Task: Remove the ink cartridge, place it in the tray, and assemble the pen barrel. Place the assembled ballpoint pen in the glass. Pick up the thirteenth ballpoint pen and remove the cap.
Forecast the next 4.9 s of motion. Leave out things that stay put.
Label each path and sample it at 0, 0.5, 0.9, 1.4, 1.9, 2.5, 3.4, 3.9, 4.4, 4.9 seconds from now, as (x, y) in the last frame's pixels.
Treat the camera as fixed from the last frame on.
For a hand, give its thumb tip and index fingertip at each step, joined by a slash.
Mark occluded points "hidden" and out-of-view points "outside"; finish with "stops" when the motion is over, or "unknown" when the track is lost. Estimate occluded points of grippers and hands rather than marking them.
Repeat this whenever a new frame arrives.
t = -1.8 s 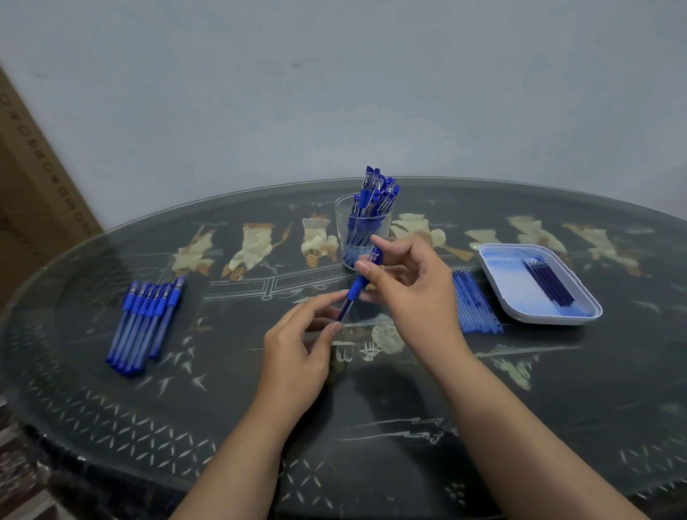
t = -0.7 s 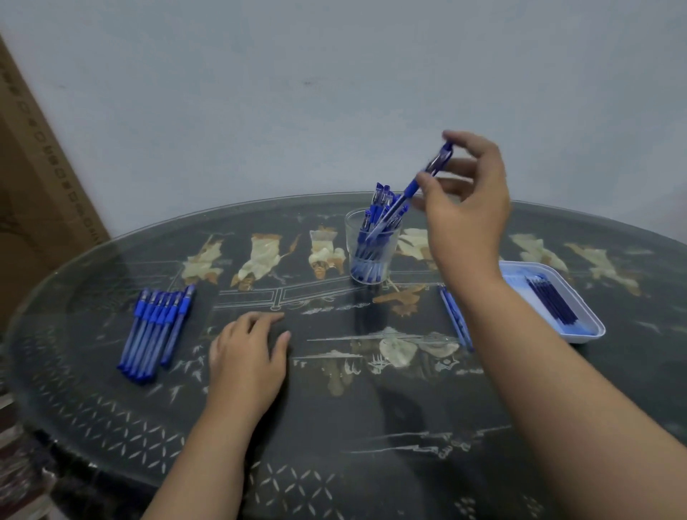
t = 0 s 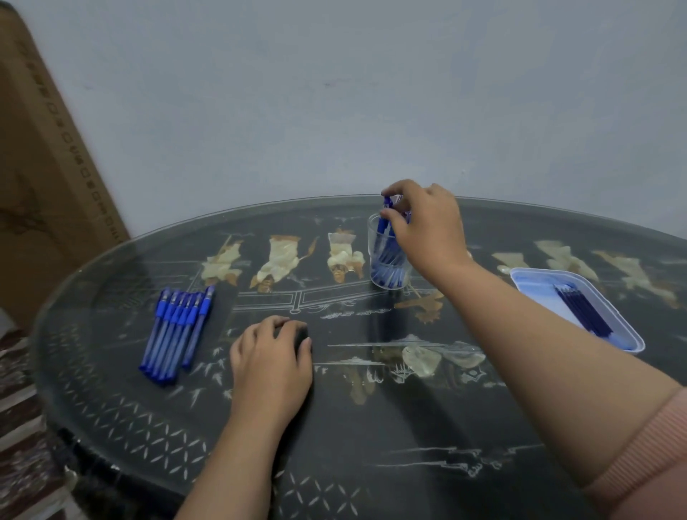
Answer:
blue ballpoint pen: (199, 326) (199, 326) (199, 326) (193, 325) (206, 322) (311, 324) (469, 348) (448, 334) (445, 335) (460, 327)
blue pen cap: (209, 295) (209, 295) (209, 295) (209, 295) (203, 296) (283, 310) (428, 347) (404, 334) (402, 334) (391, 323)
left hand: (305, 338)/(305, 325) (304, 337)/(301, 326) (195, 340)/(194, 322) (151, 352)/(147, 328) (150, 352)/(147, 327) (209, 336)/(195, 301) (430, 356)/(441, 346) (405, 346)/(413, 333) (403, 337)/(413, 336) (386, 318)/(392, 327)
right hand: (388, 209)/(387, 197) (394, 232)/(387, 209) (329, 351)/(313, 340) (187, 332)/(204, 328) (218, 329)/(215, 335) (349, 340)/(335, 335) (484, 353)/(478, 345) (453, 337)/(448, 327) (453, 337)/(446, 324) (460, 332)/(456, 316)

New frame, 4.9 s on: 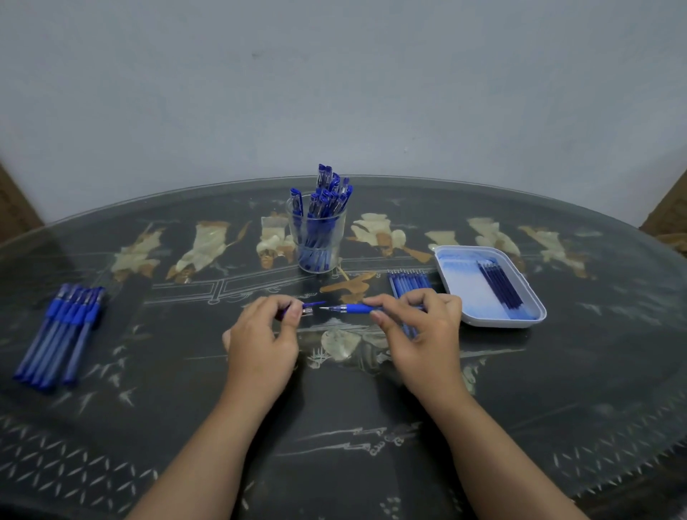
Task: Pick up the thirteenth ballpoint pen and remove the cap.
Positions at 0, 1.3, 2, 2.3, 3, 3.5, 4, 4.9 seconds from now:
blue ballpoint pen: (367, 309) (363, 312) (365, 313) (370, 308) (369, 311) (367, 313) (367, 312) (351, 305)
blue pen cap: (305, 309) (313, 324) (302, 331) (311, 334) stops
left hand: (296, 303)/(302, 313) (314, 330)/(324, 321) (304, 337)/(320, 322) (329, 340)/(334, 326) (306, 311)/(313, 307) (287, 329)/(300, 304) (293, 323)/(299, 298) (354, 334)/(343, 316)
right hand: (371, 313)/(364, 297) (365, 316)/(361, 302) (367, 316)/(362, 304) (372, 311)/(367, 301) (369, 312)/(365, 304) (368, 314)/(364, 305) (368, 313)/(366, 304) (352, 302)/(345, 294)

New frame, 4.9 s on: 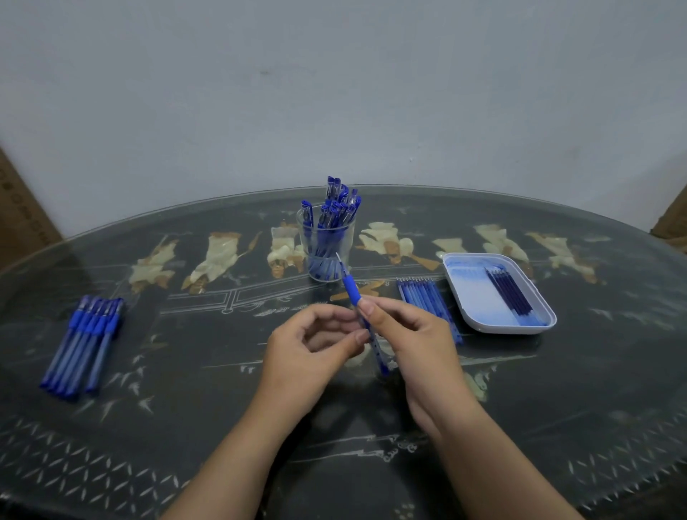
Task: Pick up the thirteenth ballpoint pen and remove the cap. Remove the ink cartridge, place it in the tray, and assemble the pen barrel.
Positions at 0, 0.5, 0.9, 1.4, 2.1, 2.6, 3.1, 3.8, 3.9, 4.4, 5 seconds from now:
blue ballpoint pen: (363, 313) (356, 328) (348, 323) (322, 315) (312, 305) (308, 294) (316, 297) (392, 308) (392, 310) (397, 314) (404, 325)
light blue ink cartridge: hidden (392, 294) (388, 286) (446, 236) (403, 311) stops
dark blue ink cartridge: hidden hidden hidden hidden hidden hidden hidden (494, 280) (496, 281) (480, 234) (461, 234)
left hand: (366, 342)/(355, 324) (341, 349)/(351, 332) (337, 343)/(345, 324) (315, 332)/(321, 313) (308, 325)/(309, 308) (304, 319)/(303, 303) (309, 319)/(311, 300) (388, 336)/(388, 322) (388, 338)/(389, 325) (390, 344)/(393, 328) (396, 350)/(398, 334)
right hand: (363, 310)/(356, 302) (399, 287)/(387, 282) (388, 300)/(391, 284) (462, 223)/(469, 206) (395, 287)/(395, 286) (394, 291)/(396, 286) (408, 278)/(411, 270) (511, 308)/(500, 294) (516, 311)/(503, 313) (489, 265)/(476, 249) (437, 259)/(430, 239)

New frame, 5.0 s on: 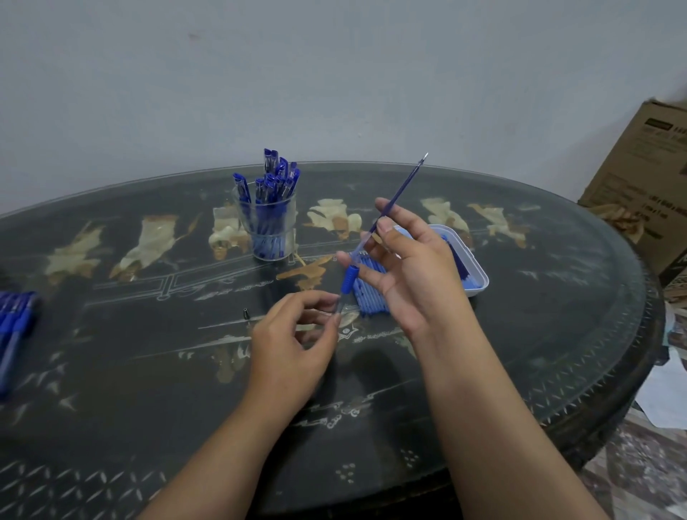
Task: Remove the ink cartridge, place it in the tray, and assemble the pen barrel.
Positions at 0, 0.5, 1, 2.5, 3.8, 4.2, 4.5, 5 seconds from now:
blue ballpoint pen: (343, 296) (344, 295) (343, 293) (209, 295) (229, 297) stops
small metal pen tip cone: (246, 314) (246, 314) (246, 314) hidden (228, 262) stops
dark blue ink cartridge: (393, 202) (394, 204) (371, 196) hidden hidden hidden hidden hidden
left hand: (337, 322)/(338, 305) (335, 321)/(338, 306) (335, 322)/(338, 305) (206, 320)/(202, 303) (223, 323)/(226, 305) stops
right hand: (371, 228)/(364, 208) (372, 229)/(368, 204) (361, 237)/(353, 219) (233, 309)/(246, 300) (234, 257)/(240, 237) (232, 265)/(231, 245) (229, 263)/(234, 242) (219, 262)/(247, 251)

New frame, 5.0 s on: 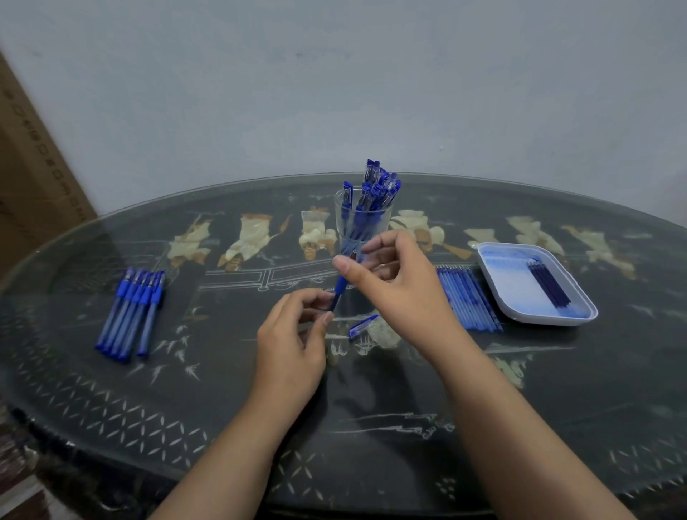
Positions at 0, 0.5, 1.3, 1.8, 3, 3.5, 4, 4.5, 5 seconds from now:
blue ballpoint pen: (337, 295) (338, 295) (330, 292) (340, 298) (347, 296) (366, 247) (374, 173) (358, 216) hidden
blue pen cap: (362, 326) (362, 326) (360, 326) (396, 239) (361, 260) (395, 204) (398, 133) (369, 185) hidden
small metal pen tip cone: (355, 258) (353, 262) (336, 259) (352, 265) hidden hidden hidden hidden hidden
left hand: (327, 320)/(333, 302) (324, 318)/(335, 303) (322, 318)/(328, 301) (330, 322)/(338, 306) (333, 324)/(342, 307) (314, 300)/(313, 281) (278, 316)/(271, 304) (277, 315)/(272, 301) (222, 306)/(221, 292)
right hand: (339, 262)/(361, 254) (347, 266)/(349, 266) (364, 332)/(341, 307) (394, 248)/(403, 227) (349, 268)/(357, 252) (374, 233)/(396, 182) (390, 156)/(411, 120) (368, 198)/(372, 189) (355, 237)/(353, 216)

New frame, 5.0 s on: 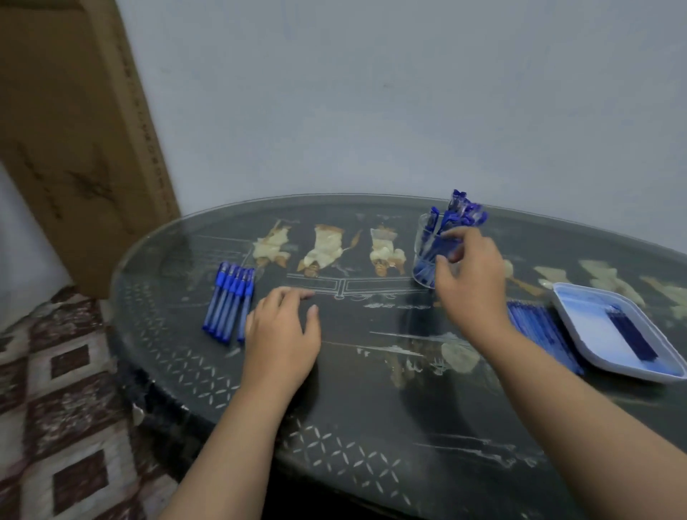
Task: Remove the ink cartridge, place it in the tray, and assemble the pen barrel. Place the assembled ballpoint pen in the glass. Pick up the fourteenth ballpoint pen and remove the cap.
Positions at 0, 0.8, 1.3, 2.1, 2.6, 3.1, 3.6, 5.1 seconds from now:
blue ballpoint pen: (246, 306) (240, 303) (244, 303) (433, 337) (500, 355) (515, 354) (507, 354) (500, 355)
blue pen cap: (250, 277) (245, 277) (246, 273) (394, 326) (455, 348) (440, 337) (431, 345) (437, 347)
left hand: (313, 307)/(311, 294) (190, 326)/(189, 310) (188, 326)/(189, 309) (388, 338)/(392, 325) (473, 358)/(473, 344) (453, 342)/(455, 346) (445, 350)/(449, 347) (477, 363)/(473, 340)
right hand: (441, 261)/(441, 241) (238, 314)/(252, 314) (249, 319)/(248, 332) (477, 354)/(466, 350) (503, 360)/(493, 346) (507, 356)/(506, 350) (500, 358)/(500, 349) (496, 358)/(493, 350)

